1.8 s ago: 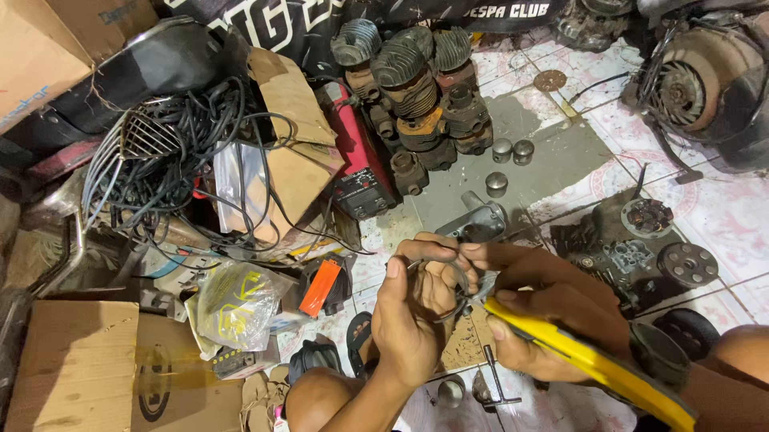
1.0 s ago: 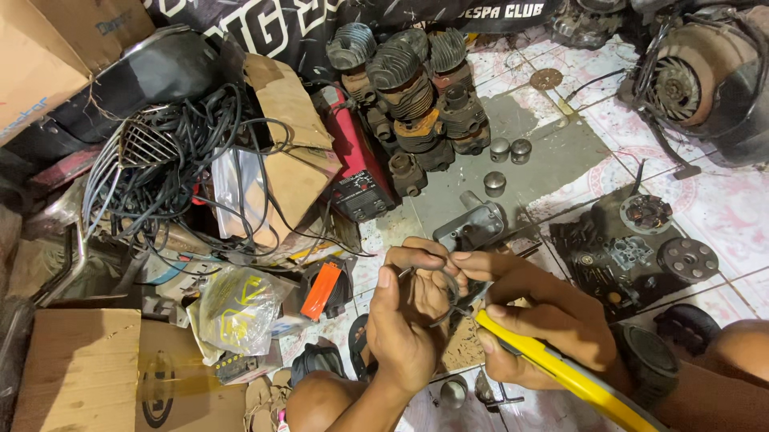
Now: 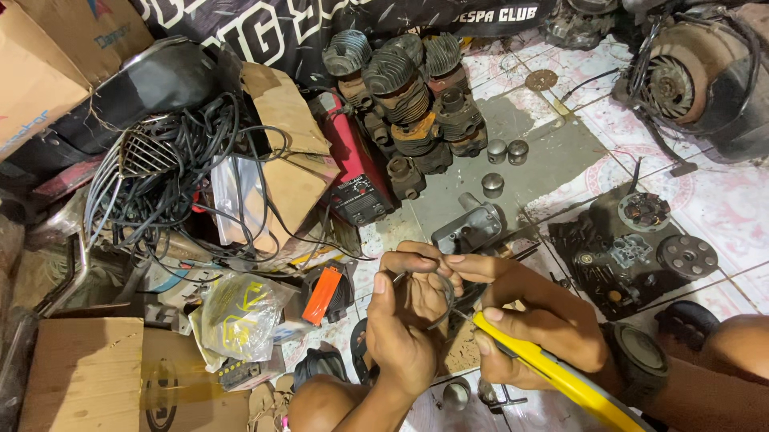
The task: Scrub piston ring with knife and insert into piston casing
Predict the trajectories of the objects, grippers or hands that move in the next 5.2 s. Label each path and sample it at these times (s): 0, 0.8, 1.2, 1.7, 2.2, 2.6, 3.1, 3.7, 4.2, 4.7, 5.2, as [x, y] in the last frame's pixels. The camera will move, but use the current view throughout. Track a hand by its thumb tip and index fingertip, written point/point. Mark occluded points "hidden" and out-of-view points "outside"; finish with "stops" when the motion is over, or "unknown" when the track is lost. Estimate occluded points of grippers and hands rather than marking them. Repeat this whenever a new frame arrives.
thin metal piston ring: [422, 300] [422, 300] [421, 298] [422, 299] [421, 299] [420, 298] [420, 298] [423, 298] [423, 297] [423, 298] [420, 284]
yellow utility knife: [558, 376] [553, 379] [553, 375] [552, 379] [548, 379] [543, 382] [542, 381] [555, 376] [552, 376] [549, 379] [587, 353]
left hand: [382, 281]/[427, 275] [380, 281]/[423, 274] [380, 280]/[423, 271] [382, 282]/[424, 272] [378, 283]/[422, 272] [375, 282]/[419, 272] [378, 282]/[419, 272] [379, 284]/[419, 273] [380, 281]/[421, 271] [380, 282]/[421, 272] [375, 273]/[421, 257]
right hand: [488, 341]/[483, 317] [481, 342]/[491, 325] [484, 341]/[483, 321] [479, 331]/[487, 322] [480, 342]/[490, 324] [471, 338]/[484, 323] [472, 347]/[485, 329] [477, 333]/[477, 322] [477, 334]/[484, 326] [476, 335]/[489, 323] [497, 319]/[510, 300]

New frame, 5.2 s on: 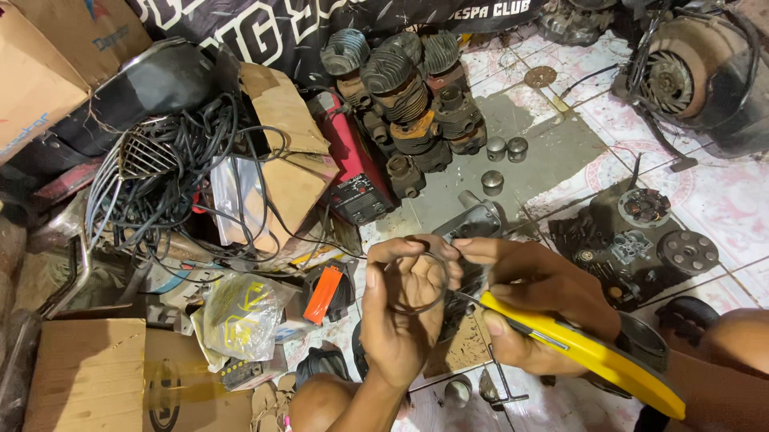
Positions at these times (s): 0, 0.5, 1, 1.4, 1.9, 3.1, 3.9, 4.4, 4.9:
thin metal piston ring: [417, 282] [418, 292] [416, 297] stops
yellow utility knife: [583, 348] [570, 353] [559, 362] stops
left hand: [372, 272]/[418, 255] [380, 275]/[418, 264] [382, 273]/[418, 267] [376, 269]/[417, 269] [386, 264]/[420, 270] stops
right hand: [493, 315]/[506, 296] [479, 325]/[484, 297] [480, 350]/[472, 312] [474, 334]/[474, 305] [473, 337]/[470, 312] [470, 332]/[469, 314] [470, 308]/[463, 299] [470, 312]/[471, 302] [475, 318]/[474, 300]

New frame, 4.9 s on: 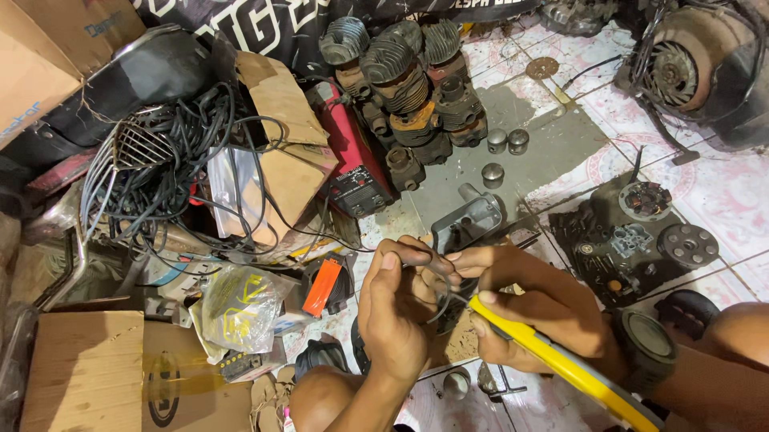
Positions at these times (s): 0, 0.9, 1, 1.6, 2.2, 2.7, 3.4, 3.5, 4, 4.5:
yellow utility knife: [562, 361] [558, 367] [555, 371] [556, 375] [550, 376] [550, 376] [547, 377] stops
right hand: [478, 314]/[477, 295] [478, 334]/[474, 307] [476, 343]/[476, 312] [476, 330]/[488, 309] [477, 339]/[486, 316] [479, 328]/[478, 320] [475, 336]/[494, 326] [470, 342]/[478, 326] [470, 346]/[474, 330] [472, 351]/[481, 331]

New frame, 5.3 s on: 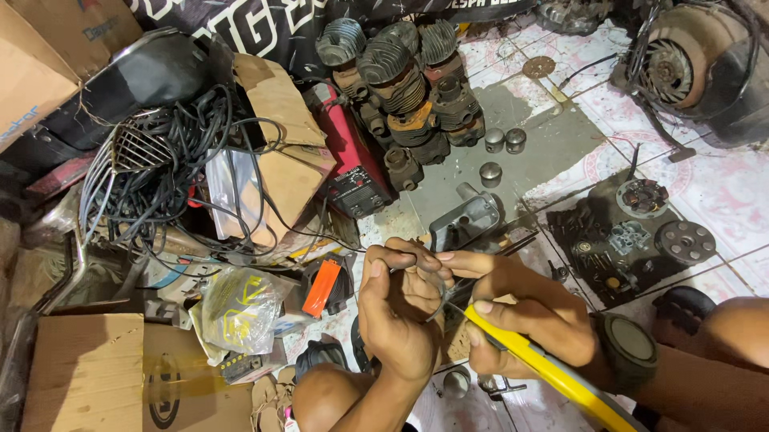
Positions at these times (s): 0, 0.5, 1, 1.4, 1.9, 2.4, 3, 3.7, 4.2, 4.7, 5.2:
thin metal piston ring: [413, 294] [414, 295] [413, 293] [401, 275] [405, 267] [419, 262] [413, 277] [412, 282] stops
yellow utility knife: [550, 371] [553, 369] [552, 368] [553, 362] [564, 373] [595, 306] [572, 334] [562, 350] [554, 365] [549, 368] [543, 369]
left hand: [379, 268]/[408, 271] [379, 266]/[410, 269] [380, 265]/[411, 268] [358, 255]/[392, 247] [361, 254]/[403, 213] [384, 248]/[425, 209] [372, 256]/[417, 249] [372, 259]/[412, 256] stops
right hand: [470, 335]/[475, 320] [481, 308]/[478, 319] [468, 328]/[472, 312] [480, 306]/[473, 293] [479, 335]/[466, 317] [490, 283]/[501, 259] [474, 305]/[483, 289] [473, 319]/[478, 300] [468, 323]/[469, 306] [468, 332]/[462, 308] [465, 334]/[466, 311]

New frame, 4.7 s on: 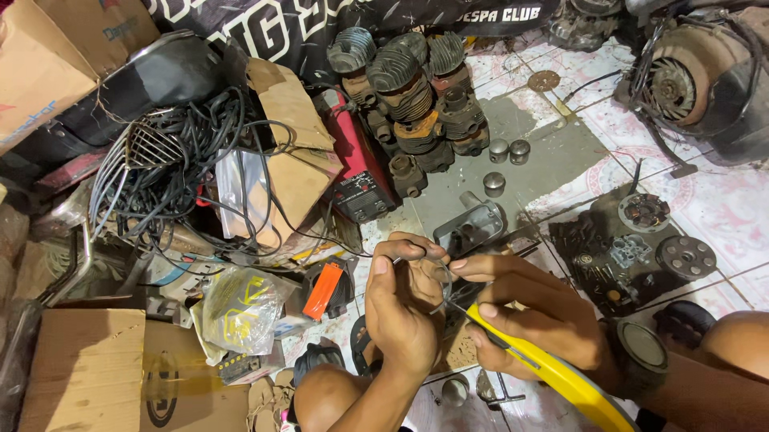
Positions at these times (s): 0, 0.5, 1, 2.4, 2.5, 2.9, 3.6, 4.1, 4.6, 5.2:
yellow utility knife: [554, 370] [547, 371] [548, 370] [580, 355] [580, 357] [565, 367] [558, 371] [550, 375] stops
left hand: [380, 262]/[418, 260] [379, 263]/[416, 258] [377, 270]/[413, 264] [393, 265]/[432, 230] [391, 264]/[434, 248] [386, 264]/[430, 261] [382, 263]/[422, 261] stops
right hand: [474, 333]/[470, 308] [471, 335]/[473, 312] [474, 336]/[473, 312] [495, 318]/[497, 297] [494, 320]/[496, 303] [484, 324]/[498, 307] [482, 330]/[481, 306] [484, 328]/[491, 319] [478, 338]/[490, 324] [478, 324]/[492, 316]

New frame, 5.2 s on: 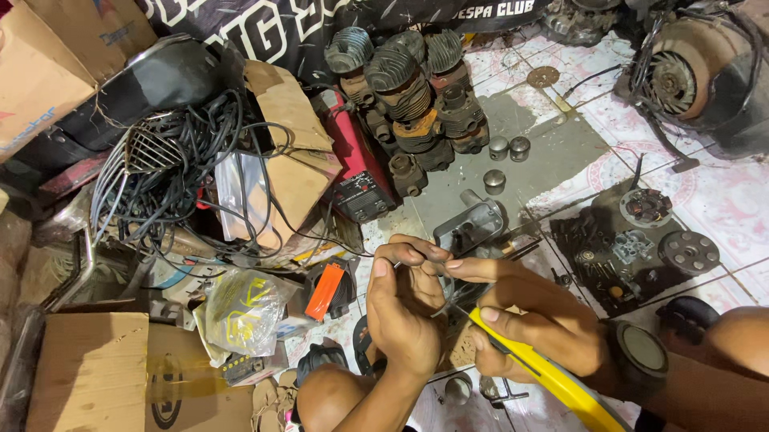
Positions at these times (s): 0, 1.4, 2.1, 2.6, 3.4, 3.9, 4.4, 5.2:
right hand: [476, 325]/[490, 316] [476, 345]/[484, 322] [474, 343]/[484, 320] [480, 341]/[494, 324] [476, 345]/[485, 325] [472, 336]/[483, 326] [472, 337]/[481, 324] [476, 342]/[490, 319]

